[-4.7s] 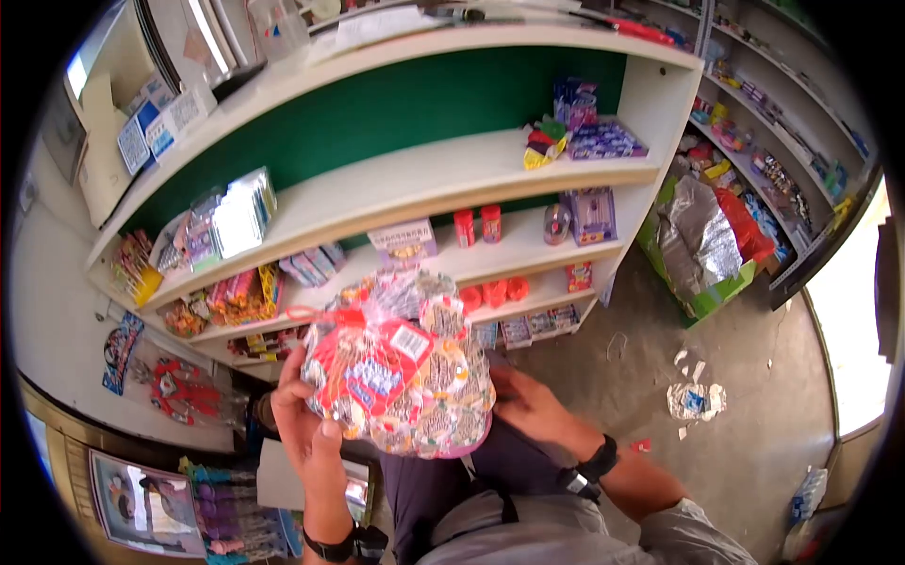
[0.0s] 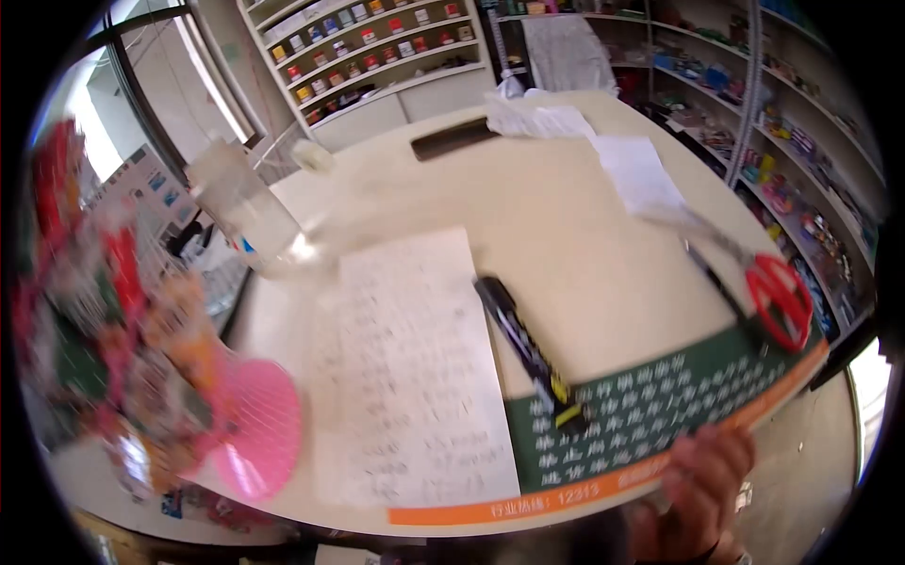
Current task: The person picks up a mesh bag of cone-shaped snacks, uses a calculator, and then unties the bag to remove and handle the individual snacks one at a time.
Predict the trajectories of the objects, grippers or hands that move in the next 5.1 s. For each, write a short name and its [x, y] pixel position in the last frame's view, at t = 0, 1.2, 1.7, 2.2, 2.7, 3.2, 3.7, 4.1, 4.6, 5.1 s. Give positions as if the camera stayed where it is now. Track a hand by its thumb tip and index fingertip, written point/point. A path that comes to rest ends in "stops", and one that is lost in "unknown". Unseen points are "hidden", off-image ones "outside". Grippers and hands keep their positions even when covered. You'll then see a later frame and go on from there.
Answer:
gray desktop calculator: hidden [177, 293] [196, 291] [153, 247] hidden hidden [763, 352] [607, 284] [573, 276] [573, 276]
black marker with yellow lettering: [530, 353] [530, 353] [530, 353] [530, 353] [530, 353] [530, 353] [530, 353] [530, 353] [411, 343] [395, 334]

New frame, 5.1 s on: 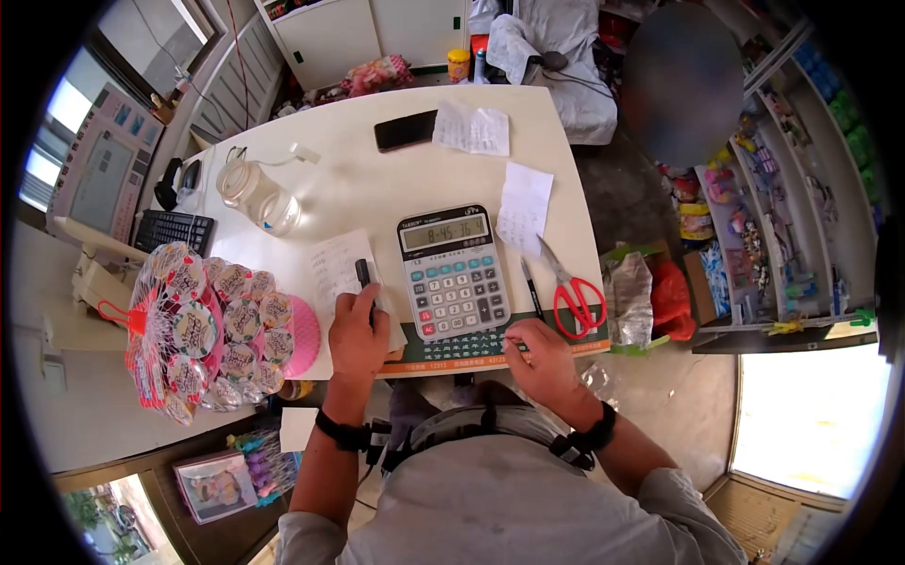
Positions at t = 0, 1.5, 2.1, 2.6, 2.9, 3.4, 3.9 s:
right hand: [509, 345]/[512, 336] [473, 341]/[477, 333] [467, 337]/[472, 329] [505, 339]/[513, 336] [500, 359]/[513, 356] stops

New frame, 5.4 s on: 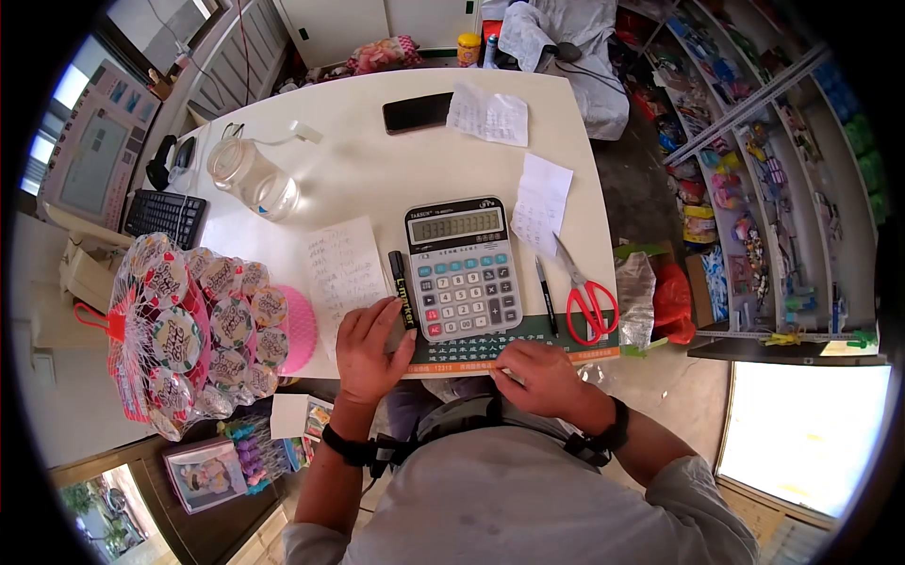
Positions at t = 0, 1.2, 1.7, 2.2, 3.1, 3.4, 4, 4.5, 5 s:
left hand: [406, 334]/[398, 302] [405, 335]/[399, 302] [410, 378]/[409, 371] [418, 390]/[409, 395] [404, 378]/[414, 391] [403, 375]/[414, 388] [403, 376]/[413, 372] stops
right hand: [499, 374]/[505, 370] [514, 379]/[532, 369] [512, 378]/[531, 370] [510, 379]/[530, 370] [462, 319]/[471, 309] [489, 371]/[506, 369] [486, 350]/[500, 358] [486, 350]/[499, 357] [441, 549]/[410, 535]

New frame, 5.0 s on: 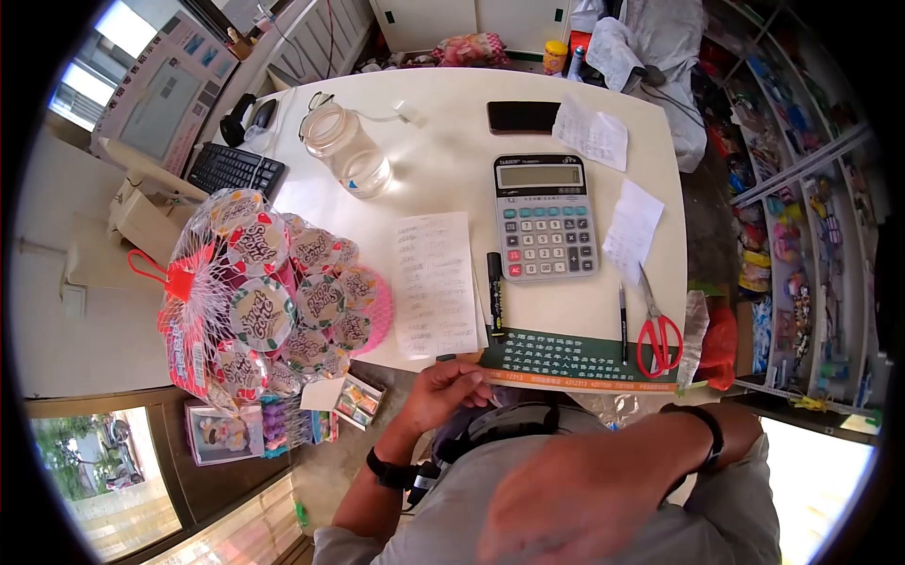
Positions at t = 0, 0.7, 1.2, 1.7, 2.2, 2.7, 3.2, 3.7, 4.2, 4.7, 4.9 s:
right hand: [525, 561]/[496, 547] outside outside outside outside outside outside [525, 449]/[531, 435] [547, 395]/[567, 389] stops

